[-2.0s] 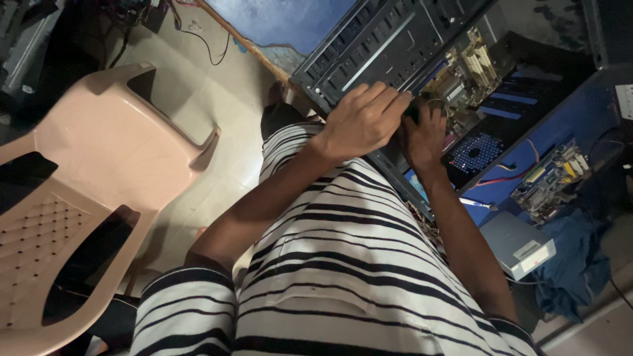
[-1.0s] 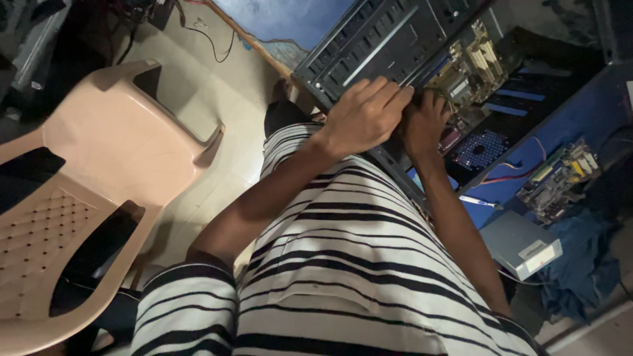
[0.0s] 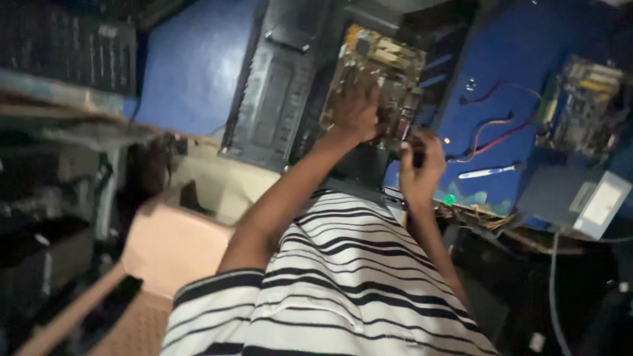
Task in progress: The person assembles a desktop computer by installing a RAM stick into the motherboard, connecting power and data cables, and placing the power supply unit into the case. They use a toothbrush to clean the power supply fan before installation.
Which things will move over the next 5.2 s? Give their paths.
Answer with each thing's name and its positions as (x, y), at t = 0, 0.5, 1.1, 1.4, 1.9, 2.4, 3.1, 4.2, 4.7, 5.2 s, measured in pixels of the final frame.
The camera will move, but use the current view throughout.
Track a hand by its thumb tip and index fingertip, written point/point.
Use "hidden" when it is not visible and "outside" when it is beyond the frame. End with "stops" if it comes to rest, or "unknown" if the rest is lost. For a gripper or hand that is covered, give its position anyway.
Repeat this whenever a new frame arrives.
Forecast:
left hand: (380, 124)/(376, 82) (372, 114)/(382, 94) (379, 139)/(379, 100) (382, 137)/(380, 97) (360, 117)/(370, 96) (383, 121)/(375, 104) (388, 161)/(387, 123) (342, 161)/(339, 140) stops
right hand: (405, 144)/(415, 132) (379, 161)/(387, 144) (379, 159)/(386, 145) (378, 160)/(384, 146) (376, 161)/(382, 147) (391, 154)/(396, 155) (443, 174)/(426, 150) (507, 136)/(525, 125) (511, 137)/(524, 129) (512, 136)/(531, 122)

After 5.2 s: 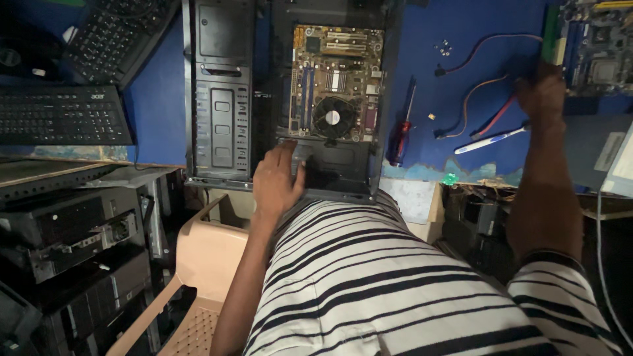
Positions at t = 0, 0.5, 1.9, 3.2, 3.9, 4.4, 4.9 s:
left hand: (301, 163)/(293, 141) (301, 164)/(293, 140) (305, 111)/(313, 101) (325, 146)/(346, 110) (326, 149)/(346, 112) (326, 145)/(349, 102) (330, 148)/(353, 101)
right hand: (517, 80)/(538, 56) (519, 75)/(539, 59) (353, 112)/(361, 94) (362, 109)/(365, 100) (362, 107)/(367, 99) (383, 113)/(380, 91) (377, 113)/(383, 89)

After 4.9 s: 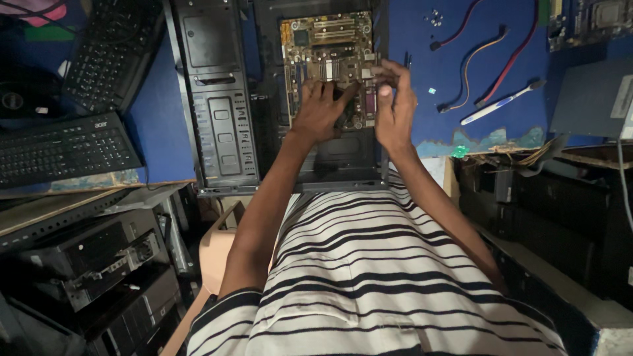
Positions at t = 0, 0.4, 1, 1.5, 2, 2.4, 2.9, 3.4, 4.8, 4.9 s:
green RAM stick: (543, 10) (543, 10) (543, 10) (543, 10) (543, 10) outside outside (415, 118) (365, 108) (368, 105)
left hand: (339, 134)/(355, 82) (338, 134)/(356, 83) (339, 128)/(343, 83) (325, 140)/(314, 114) (325, 133)/(316, 111) (324, 132)/(314, 107) (331, 129)/(320, 106) (382, 133)/(373, 110) (342, 158)/(343, 143) (344, 152)/(343, 139)
right hand: (385, 86)/(386, 62) (381, 84)/(384, 62) (373, 79)/(378, 64) (465, 54)/(470, 50) outside outside outside (460, 59)/(457, 62) (371, 137)/(368, 141) (373, 137)/(370, 138)

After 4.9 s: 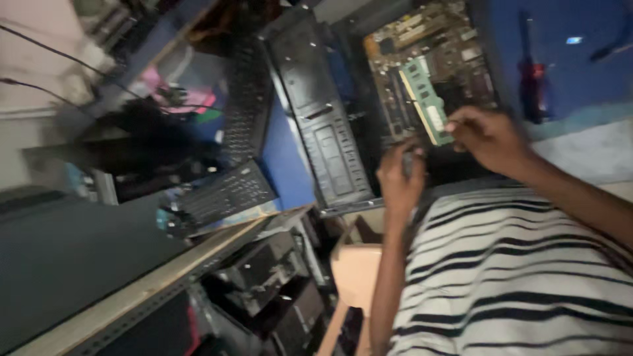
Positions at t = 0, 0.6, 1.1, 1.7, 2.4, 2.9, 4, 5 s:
green RAM stick: (426, 101) (480, 171) (459, 138) (466, 149) (497, 145) (477, 138) (493, 148) (481, 150)
white and blue toothbrush: (620, 28) (620, 28) outside outside (572, 173) (578, 156) (604, 131) (562, 154)
left hand: (416, 152)/(412, 140) (428, 139)/(465, 142) (461, 141)/(463, 135) (459, 130)/(458, 143) (492, 126)/(482, 149) (428, 135)/(494, 93) (482, 129)/(488, 130) (464, 132)/(465, 148)
right hand: (449, 128)/(447, 130) (518, 158)/(512, 159) outside outside (560, 171)/(571, 158) (574, 151)/(563, 137) (601, 118)/(585, 113) (570, 139)/(563, 134)

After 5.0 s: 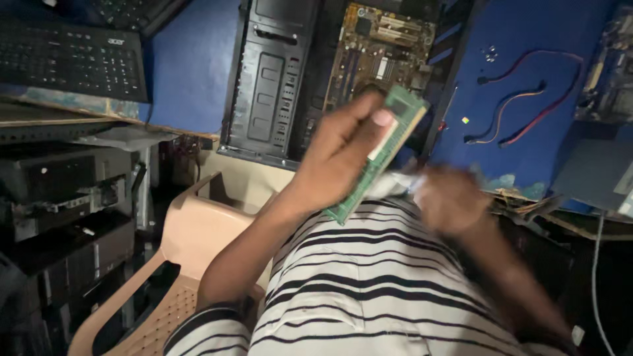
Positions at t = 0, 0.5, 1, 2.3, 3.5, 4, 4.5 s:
green RAM stick: (377, 154) (404, 162) (383, 185) (355, 162) (305, 135) (305, 129) (331, 71)
white and blue toothbrush: (430, 182) (505, 138) (400, 262) (395, 225) (553, 149) (543, 145) (543, 162)
left hand: (389, 116)/(378, 136) (400, 161)/(389, 165) (344, 137)/(375, 165) (359, 130)/(373, 141) (303, 115)/(312, 109) (299, 117)/(309, 106) (332, 87)/(328, 68)
right hand: (432, 178)/(430, 172) (454, 152)/(458, 143) (394, 213)/(397, 208) (396, 221)/(389, 218) (544, 152)/(557, 149) (559, 141)/(574, 141) (426, 123)/(426, 112)

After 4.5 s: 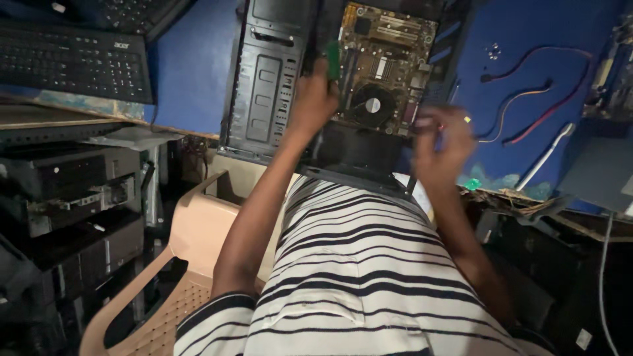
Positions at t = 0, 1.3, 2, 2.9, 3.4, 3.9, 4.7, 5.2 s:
green RAM stick: (332, 69) (341, 78) (343, 83) (344, 86) (340, 86) (340, 87) (343, 89) (345, 89)
left hand: (334, 85)/(329, 67) (341, 99)/(337, 78) (341, 104)/(339, 90) (340, 97)/(339, 83) stops
right hand: (427, 122)/(427, 110) (356, 159)/(359, 150) (358, 160)/(358, 152) (358, 166)/(355, 153) (361, 164)/(357, 151) (362, 165)/(354, 148) (362, 168)/(356, 151) (363, 168)/(358, 153)

